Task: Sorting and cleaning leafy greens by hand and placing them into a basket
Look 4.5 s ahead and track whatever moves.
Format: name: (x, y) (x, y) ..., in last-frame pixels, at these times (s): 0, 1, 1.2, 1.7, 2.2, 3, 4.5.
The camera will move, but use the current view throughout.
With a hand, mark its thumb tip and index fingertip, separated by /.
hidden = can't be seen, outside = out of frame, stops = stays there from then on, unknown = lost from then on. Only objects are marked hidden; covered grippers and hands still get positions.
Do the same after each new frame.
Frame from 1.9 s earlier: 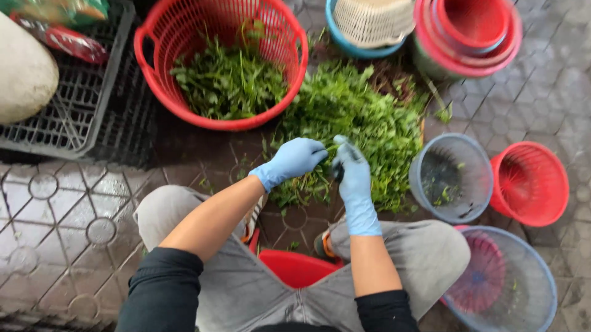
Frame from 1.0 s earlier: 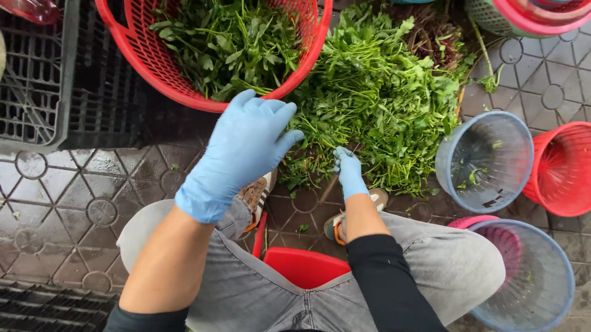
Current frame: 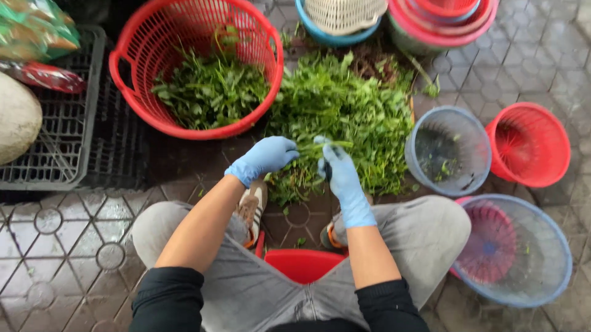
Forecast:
small knife: (328, 173) (339, 189) (341, 192) (334, 177) (339, 183) hidden (342, 178)
leafy green sprig: hidden hidden (309, 163) (307, 143) (282, 109) hidden hidden
bunch of long green stems: hidden hidden hidden hidden hidden (306, 152) (317, 144)
left hand: (299, 153)/(298, 155) (266, 126)/(260, 105) (285, 141)/(282, 128) (296, 148)/(297, 149) (277, 126)/(268, 129) (302, 199)/(291, 183) (306, 154)/(309, 149)
right hand: (325, 144)/(324, 144) (310, 168)/(313, 171) (323, 157)/(319, 159) (349, 139)/(326, 138) (371, 151)/(358, 164) (318, 157)/(322, 156) (377, 141)/(363, 145)

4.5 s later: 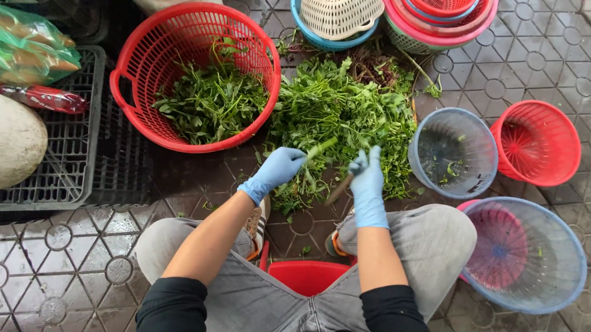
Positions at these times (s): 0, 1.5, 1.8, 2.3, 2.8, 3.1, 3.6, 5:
small knife: (344, 184) (318, 184) (305, 187) (335, 192) (332, 200) (333, 191) (332, 182) hidden
bunch of long green stems: (316, 152) (258, 124) (270, 126) (188, 92) hidden hidden hidden hidden
left hand: (305, 163)/(309, 158) (289, 124)/(271, 133) (301, 131)/(282, 138) (209, 106)/(186, 104) (243, 150)/(236, 127) (257, 149)/(249, 127) (302, 163)/(297, 144) (257, 120)/(252, 104)
right hand: (378, 147)/(364, 150) (338, 152)/(314, 145) (316, 153)/(310, 144) (357, 163)/(349, 164) (331, 165)/(331, 166) (328, 159)/(330, 160) (319, 152)/(321, 152) (280, 167)/(282, 166)

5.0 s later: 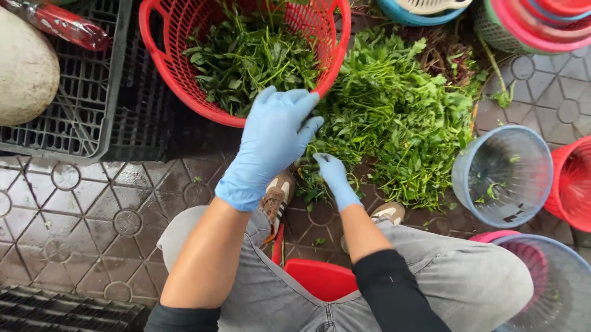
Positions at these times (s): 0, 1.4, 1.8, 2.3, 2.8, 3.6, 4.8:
small knife: hidden hidden hidden (394, 168) (376, 209) (368, 202) (360, 208)
bunch of leafy green stems: hidden hidden (343, 156) (354, 153) (350, 148) (343, 126) hidden
left hand: (321, 121)/(319, 100) (279, 95)/(266, 81) (311, 135)/(303, 122) (340, 159)/(346, 138) (334, 156)/(328, 156) (317, 143)/(315, 118) (338, 158)/(337, 163)
right hand: (314, 156)/(315, 155) (367, 169)/(367, 166) (357, 161)/(357, 160) (384, 156)/(380, 165) (393, 170)/(372, 163) (395, 177)/(393, 175) (370, 172)/(358, 163)

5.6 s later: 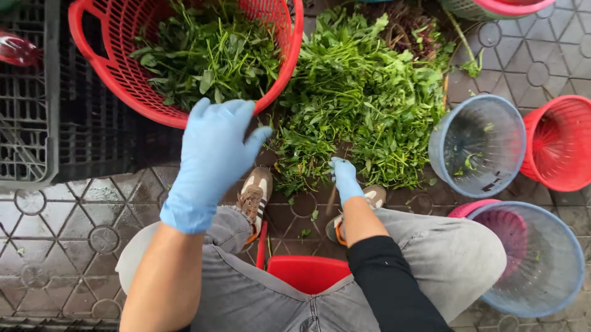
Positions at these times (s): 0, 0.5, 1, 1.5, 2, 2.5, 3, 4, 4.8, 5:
small knife: (332, 194) (334, 190) (326, 183) (338, 180) (350, 184) (355, 185) (347, 174) hidden (329, 189) (326, 178)
bunch of leafy green stems: hidden hidden (316, 145) (315, 145) (320, 153) (332, 145) (345, 152) hidden hidden hidden
left hand: (267, 130)/(253, 108) (283, 149)/(275, 124) (286, 163)/(281, 133) (293, 153)/(286, 139) (311, 147)/(310, 134) (324, 147)/(320, 146) (334, 162)/(331, 159) (277, 117)/(266, 91) (297, 138)/(288, 137) (311, 140)/(303, 142)
right hand: (332, 157)/(338, 157) (330, 158)/(333, 159) (332, 144)/(331, 150) (335, 147)/(337, 148) (347, 147)/(347, 148) (382, 150)/(350, 139) (345, 146)/(339, 143) (313, 164)/(318, 162) (312, 165)/(304, 162) (306, 166)/(303, 155)

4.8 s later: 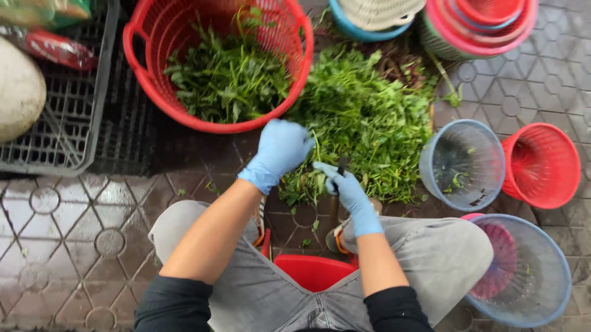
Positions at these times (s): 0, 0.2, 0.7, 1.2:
leafy green sprig: (316, 155) (318, 148) (331, 154) (310, 114)
left hand: (312, 142)/(304, 142) (324, 146)/(316, 149) (324, 156)/(322, 157) (302, 135)/(294, 129)
right hand: (323, 170)/(315, 169) (318, 169)/(315, 161) (342, 159)/(338, 148) (366, 166)/(364, 163)

